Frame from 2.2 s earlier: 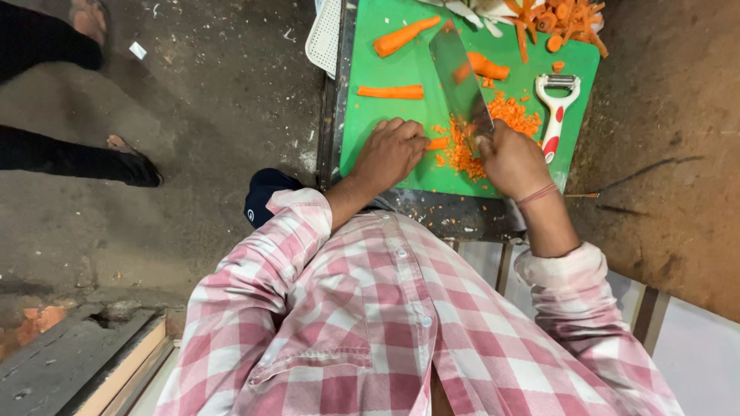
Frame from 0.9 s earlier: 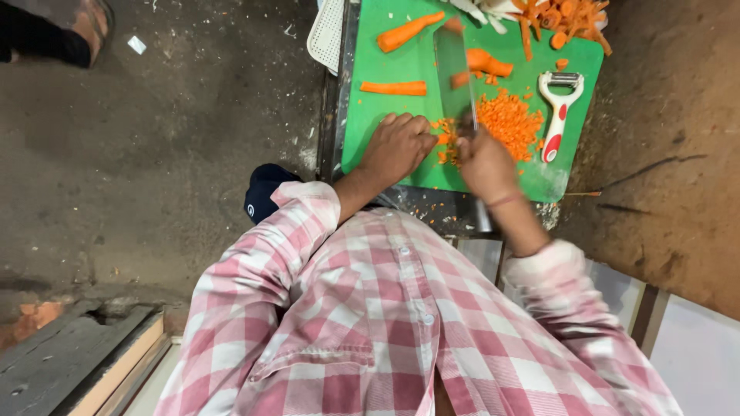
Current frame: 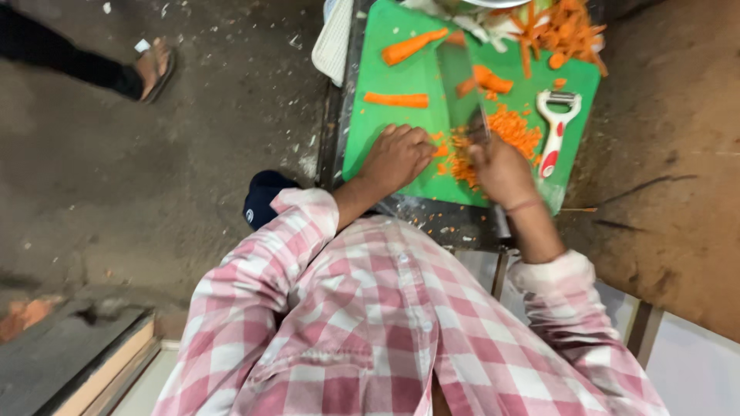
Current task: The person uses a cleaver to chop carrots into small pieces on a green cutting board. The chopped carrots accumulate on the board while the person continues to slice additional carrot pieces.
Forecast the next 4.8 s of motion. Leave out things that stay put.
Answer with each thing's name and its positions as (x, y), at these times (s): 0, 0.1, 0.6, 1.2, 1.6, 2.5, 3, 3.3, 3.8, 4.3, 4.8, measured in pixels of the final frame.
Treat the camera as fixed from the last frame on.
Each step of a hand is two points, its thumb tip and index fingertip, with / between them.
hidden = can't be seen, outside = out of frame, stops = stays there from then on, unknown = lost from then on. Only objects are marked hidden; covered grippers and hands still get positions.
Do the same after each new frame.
steel cleaver: (462, 90) (467, 92) (452, 91) (451, 95) (448, 96) (457, 90) (453, 90) (452, 88) (446, 88) stops
left hand: (432, 158)/(432, 154) (431, 160)/(430, 150) (429, 155)/(420, 160) (430, 157)/(420, 162) (432, 156)/(419, 160) stops
right hand: (468, 149)/(476, 142) (470, 151)/(478, 149) (462, 148)/(472, 144) (453, 151)/(465, 150) (454, 149)/(468, 147) (456, 151)/(464, 148) (456, 149)/(465, 146) (454, 147)/(462, 143) (448, 146)/(460, 143) stops

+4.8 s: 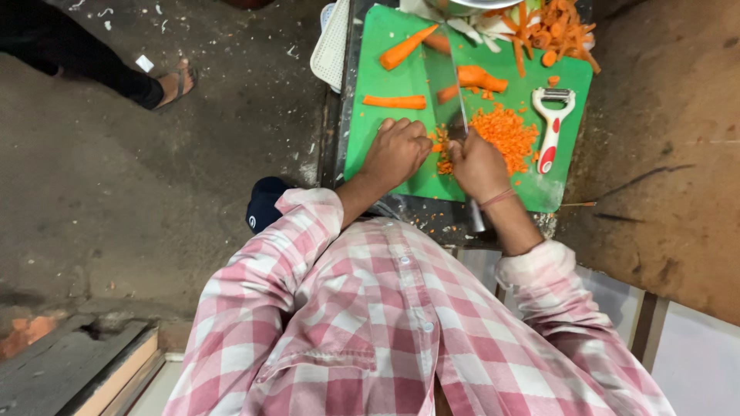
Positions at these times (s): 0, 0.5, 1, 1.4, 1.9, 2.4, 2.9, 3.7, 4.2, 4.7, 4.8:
steel cleaver: (445, 84) (445, 80) (445, 90) (451, 91) (461, 90) (467, 90) (456, 93) (465, 108) (463, 99) (466, 91) (472, 84)
slender carrot piece: (395, 102) (395, 102) (395, 102) (395, 102) (395, 102) (395, 102) (395, 102) (409, 100) (404, 107) (403, 121) (405, 115)
left hand: (429, 148)/(420, 154) (429, 148)/(422, 153) (432, 149)/(427, 148) (427, 140)/(424, 136) (424, 134)/(421, 130) (423, 134)/(422, 129) (425, 134)/(423, 129) (400, 120)/(403, 101) (387, 126)/(390, 115) (384, 142)/(388, 129) (383, 140)/(386, 128)
right hand: (450, 145)/(461, 141) (451, 142)/(460, 136) (446, 142)/(454, 134) (457, 145)/(469, 143) (476, 148)/(489, 144) (482, 147)/(491, 137) (465, 147)/(479, 147) (470, 164)/(476, 161) (466, 153)/(474, 154) (475, 139)/(486, 140) (474, 146)/(485, 149)

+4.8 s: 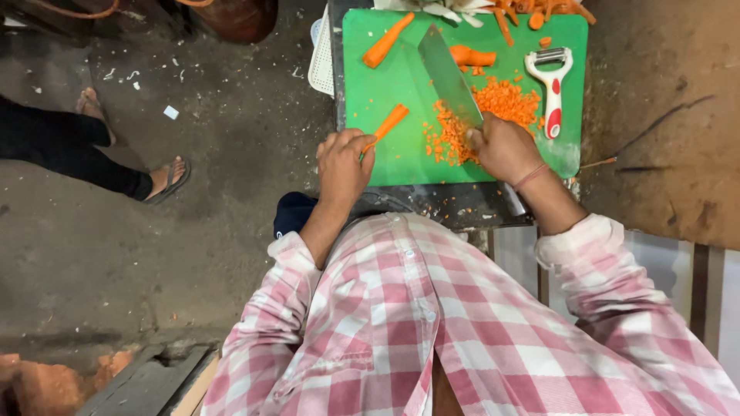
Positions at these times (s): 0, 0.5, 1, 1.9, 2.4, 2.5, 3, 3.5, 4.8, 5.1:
steel cleaver: (450, 79) (437, 90) (438, 97) (434, 98) (451, 93) (449, 93) (470, 111) (485, 94) (416, 132) (406, 126)
slender carrot piece: (386, 126) (385, 132) (382, 131) (382, 132) (380, 134) (380, 133) (391, 136) (389, 126) (403, 153) (402, 154)
left hand: (371, 154)/(371, 143) (370, 153)/(370, 142) (369, 155)/(369, 145) (368, 155)/(368, 144) (365, 154)/(365, 144) (364, 156)/(365, 146) (387, 158)/(375, 127) (391, 144)/(392, 113) (402, 164)/(395, 138) (399, 163)/(394, 140)
right hand: (465, 140)/(479, 140) (460, 141)/(475, 141) (460, 153)/(469, 157) (450, 153)/(463, 151) (471, 142)/(481, 140) (470, 146)/(480, 142) (477, 170)/(480, 179) (494, 157)/(503, 156) (427, 185)/(438, 185) (419, 184)/(430, 181)

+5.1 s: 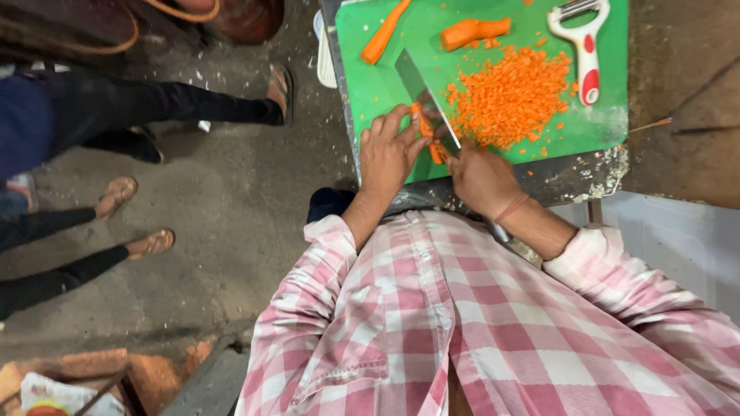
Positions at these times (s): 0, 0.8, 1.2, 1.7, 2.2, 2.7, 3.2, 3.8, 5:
steel cleaver: (429, 102) (440, 99) (433, 100) (431, 96) (471, 89) (473, 102) (461, 103) (443, 108) (460, 87)
left hand: (426, 144)/(417, 120) (431, 137)/(420, 112) (424, 130)/(421, 113) (425, 129)/(425, 113) (434, 127)/(418, 99) (416, 136)/(426, 120) (424, 151)/(420, 129) (428, 152)/(420, 132) (428, 148)/(426, 130)
right hand: (451, 162)/(463, 157) (464, 154)/(476, 148) (455, 159)/(470, 155) (452, 154)/(465, 149) (485, 151)/(501, 159) (489, 161)/(502, 173) (478, 162)/(490, 174) (464, 164)/(474, 171) (478, 154)/(495, 157)

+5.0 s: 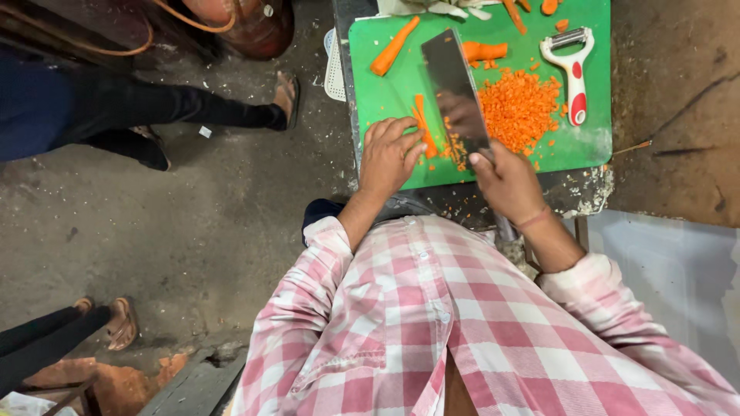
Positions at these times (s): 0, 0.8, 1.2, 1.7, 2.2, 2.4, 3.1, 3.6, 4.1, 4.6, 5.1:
steel cleaver: (456, 94) (437, 100) (429, 90) (427, 90) (427, 86) (429, 81) (435, 79) (433, 71) (427, 76) (432, 69) (437, 72)
slender carrot piece: (423, 128) (431, 141) (431, 139) (434, 141) (437, 137) (435, 135) (437, 139) (438, 136) stops
left hand: (424, 151)/(423, 135) (426, 151)/(425, 145) (425, 148)/(425, 144) (426, 147)/(425, 147) (430, 148)/(427, 147) (430, 147)/(427, 150) (430, 147)/(429, 144) stops
right hand: (471, 156)/(487, 160) (464, 148)/(477, 146) (456, 141)/(470, 138) (457, 136)/(464, 126) (459, 134)/(464, 126) (456, 139)/(466, 132) (467, 124)/(475, 110) (469, 116)/(479, 104) (462, 132)/(478, 126) (464, 129)/(469, 118) (466, 125)/(485, 122)

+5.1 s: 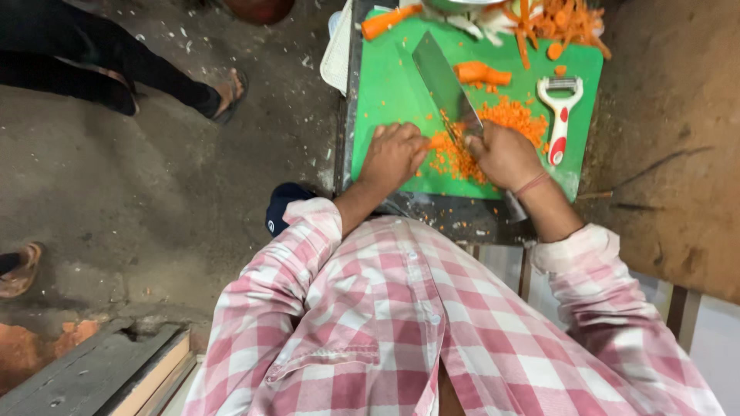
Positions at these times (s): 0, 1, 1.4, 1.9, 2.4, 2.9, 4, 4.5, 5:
right hand: (463, 142)/(478, 144) (466, 144)/(473, 145) (457, 142)/(465, 132) (459, 146)/(472, 145) (457, 147)/(471, 141) (456, 142)/(458, 134) (460, 148)/(461, 140) (459, 140)/(464, 130) (466, 143)/(478, 137)

